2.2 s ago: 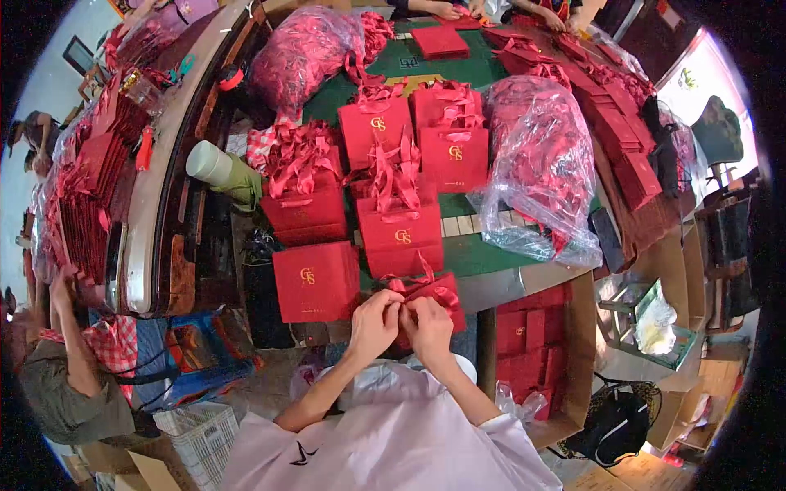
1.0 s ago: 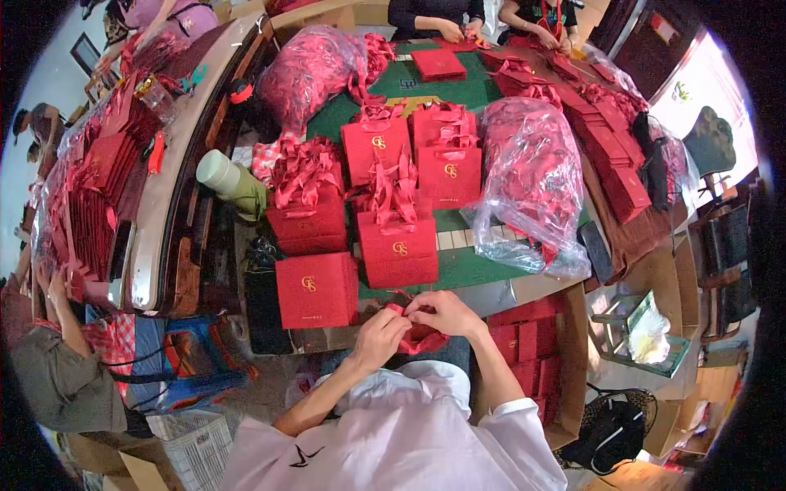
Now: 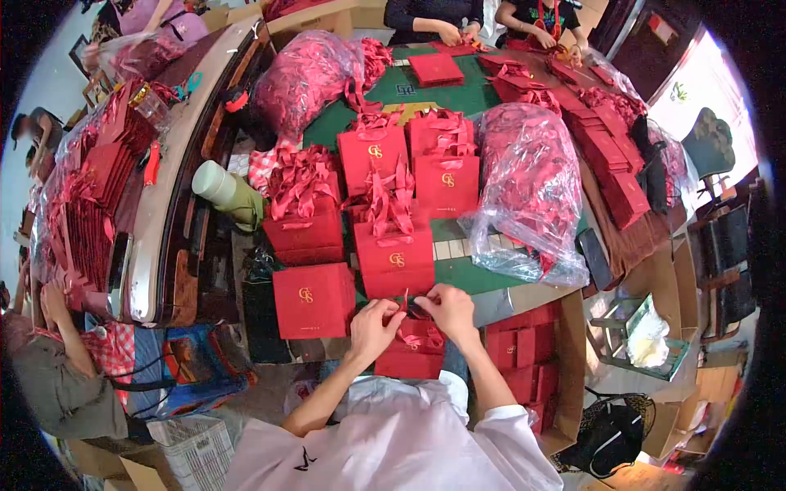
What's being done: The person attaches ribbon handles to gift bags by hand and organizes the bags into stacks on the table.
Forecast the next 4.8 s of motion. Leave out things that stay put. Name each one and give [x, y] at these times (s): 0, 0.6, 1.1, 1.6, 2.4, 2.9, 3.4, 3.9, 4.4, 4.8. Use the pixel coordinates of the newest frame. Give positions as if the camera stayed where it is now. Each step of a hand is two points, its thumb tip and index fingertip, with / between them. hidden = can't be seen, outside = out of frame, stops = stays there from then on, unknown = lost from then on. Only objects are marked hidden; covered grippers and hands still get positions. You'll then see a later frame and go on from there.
red gift bag with ribbon handles: [411, 349] [414, 348] [418, 344] [419, 381] [392, 280] [397, 281] stops
red gift bag with ribbon handles: [446, 185] [446, 185] [446, 185] [446, 185] [446, 185] [446, 185] [448, 185] [446, 180] [444, 147] [440, 143]
left hand: [402, 315]/[393, 307] [413, 311]/[407, 308] [408, 340]/[393, 319] [410, 383]/[400, 355] [380, 287]/[345, 262] [401, 312]/[359, 284] [400, 321]/[366, 295] [402, 320]/[369, 293] unknown
right hand: [421, 300]/[432, 300] [420, 302]/[419, 297] [441, 302]/[436, 301] [446, 295]/[442, 295] [423, 292]/[434, 274] [437, 278]/[451, 263] [461, 201]/[483, 183] [474, 186]/[483, 181] [469, 152]/[482, 135] [440, 140]/[451, 124]

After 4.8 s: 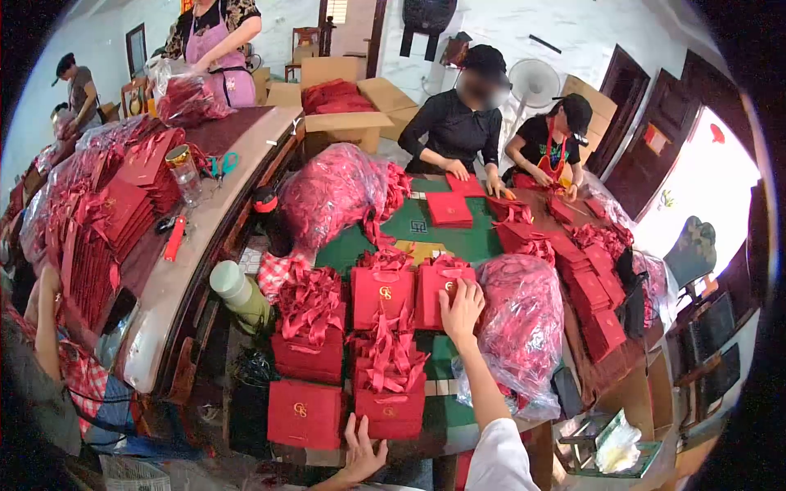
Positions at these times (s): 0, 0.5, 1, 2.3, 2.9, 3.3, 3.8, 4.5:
left hand: [385, 441]/[362, 418] [386, 439]/[366, 416] [386, 441]/[364, 418] [367, 437]/[331, 406] [300, 354]/[290, 327] [304, 343]/[300, 316] [305, 339]/[306, 316] [304, 333]/[304, 321]
right hand: [446, 292]/[459, 279] [425, 285]/[437, 272] [428, 284]/[442, 266] [412, 416]/[428, 399] [316, 362]/[339, 341] [316, 347]/[339, 341] stops

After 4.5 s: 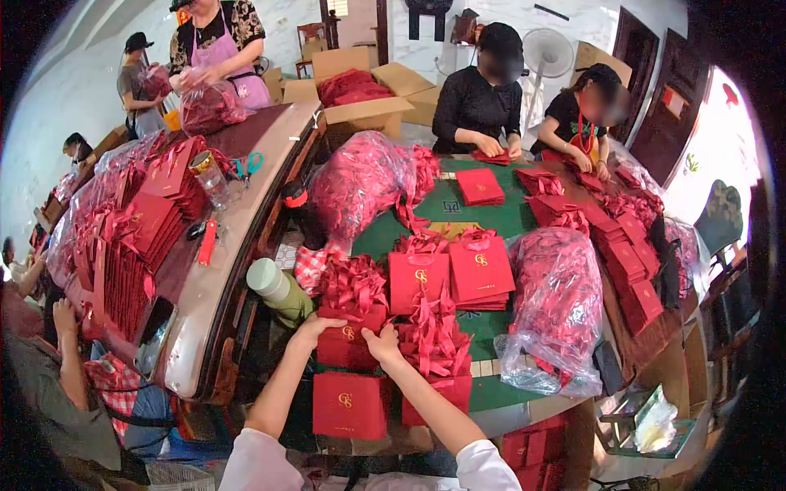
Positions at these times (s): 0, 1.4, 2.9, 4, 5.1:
stack of red gift bags: [351, 331] [414, 383] [520, 401] [515, 396] [519, 402]
left hand: [345, 323]/[344, 311] [385, 387]/[393, 376] [490, 441]/[482, 426] [528, 348]/[531, 335] [525, 370]/[528, 367]
right hand: [359, 330]/[385, 324] [408, 433]/[423, 409] [530, 432]/[540, 411] [528, 434]/[538, 417] [518, 425]/[546, 401]

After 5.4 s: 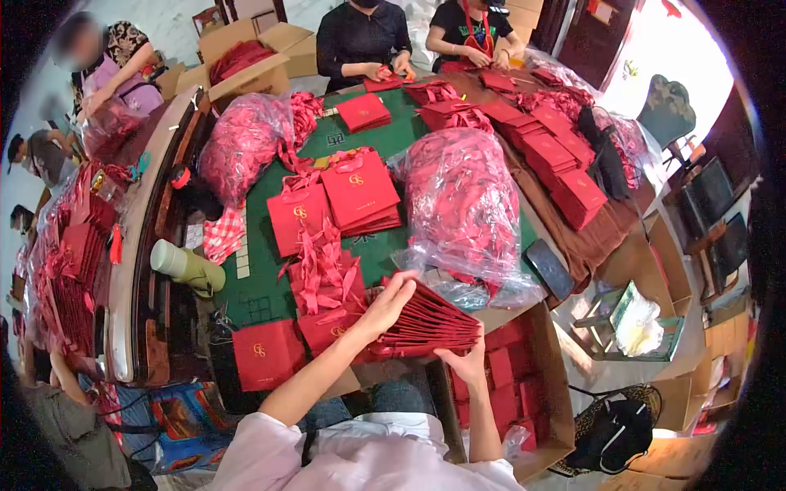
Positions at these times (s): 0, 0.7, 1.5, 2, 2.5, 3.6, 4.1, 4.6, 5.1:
left hand: [411, 283]/[417, 273] [412, 325]/[413, 317] [364, 301]/[363, 296] [407, 355]/[399, 279] [424, 365]/[405, 280] [397, 297]/[404, 288] [393, 296]/[396, 288] [394, 302]/[390, 295] [398, 292]/[391, 255]
right hand: [434, 350]/[462, 318] [436, 352]/[460, 318] [436, 353]/[459, 320] [437, 353]/[457, 325] [432, 354]/[459, 322] [431, 365]/[451, 330] stops

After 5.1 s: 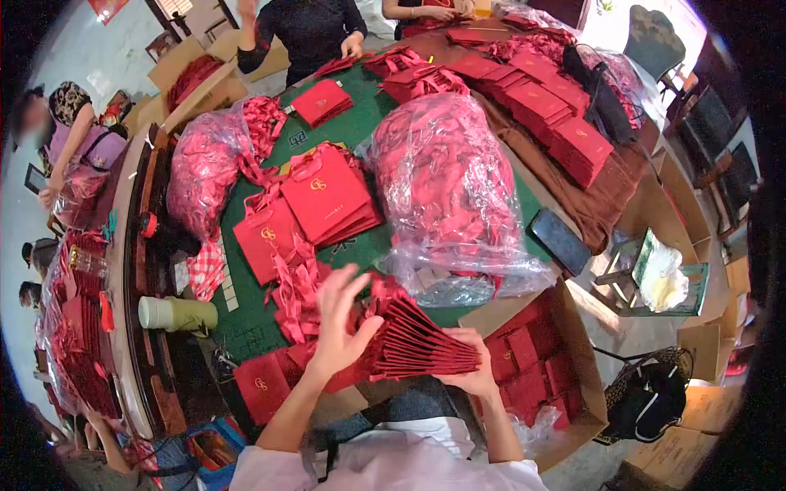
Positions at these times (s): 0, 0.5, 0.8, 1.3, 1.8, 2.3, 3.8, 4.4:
left hand: [378, 316]/[362, 276] [375, 321]/[397, 287] [375, 321]/[395, 291] [371, 337]/[395, 286] [377, 344]/[389, 290] [416, 366]/[392, 301] [409, 325]/[397, 296] [412, 379]/[393, 297]
right hand: [433, 379]/[451, 339] [426, 367]/[460, 327] [424, 368]/[461, 327] [418, 374]/[453, 331] [420, 369]/[454, 330] [426, 361]/[458, 324] [424, 366]/[459, 320] [426, 369]/[459, 318]

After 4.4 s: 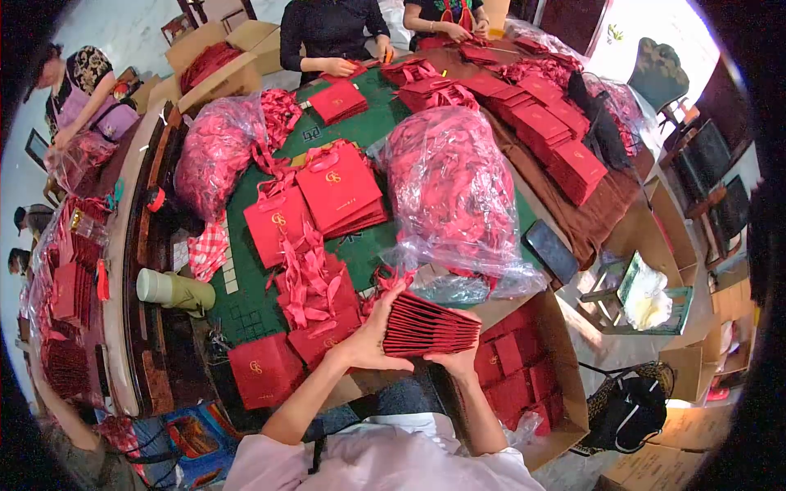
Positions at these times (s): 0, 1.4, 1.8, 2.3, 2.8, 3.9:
stack of red gift bags: [429, 327] [431, 326] [432, 326] [432, 327] [433, 328] [441, 350]
left hand: [411, 366]/[401, 285] [415, 351]/[399, 296] [416, 351]/[400, 297] [417, 351]/[399, 296] [417, 351]/[403, 295] [416, 343]/[391, 283]
right hand: [424, 358]/[457, 313] [454, 359]/[472, 347] [456, 356]/[476, 340] [454, 355]/[479, 331] [441, 360]/[471, 310] [452, 357]/[469, 327]

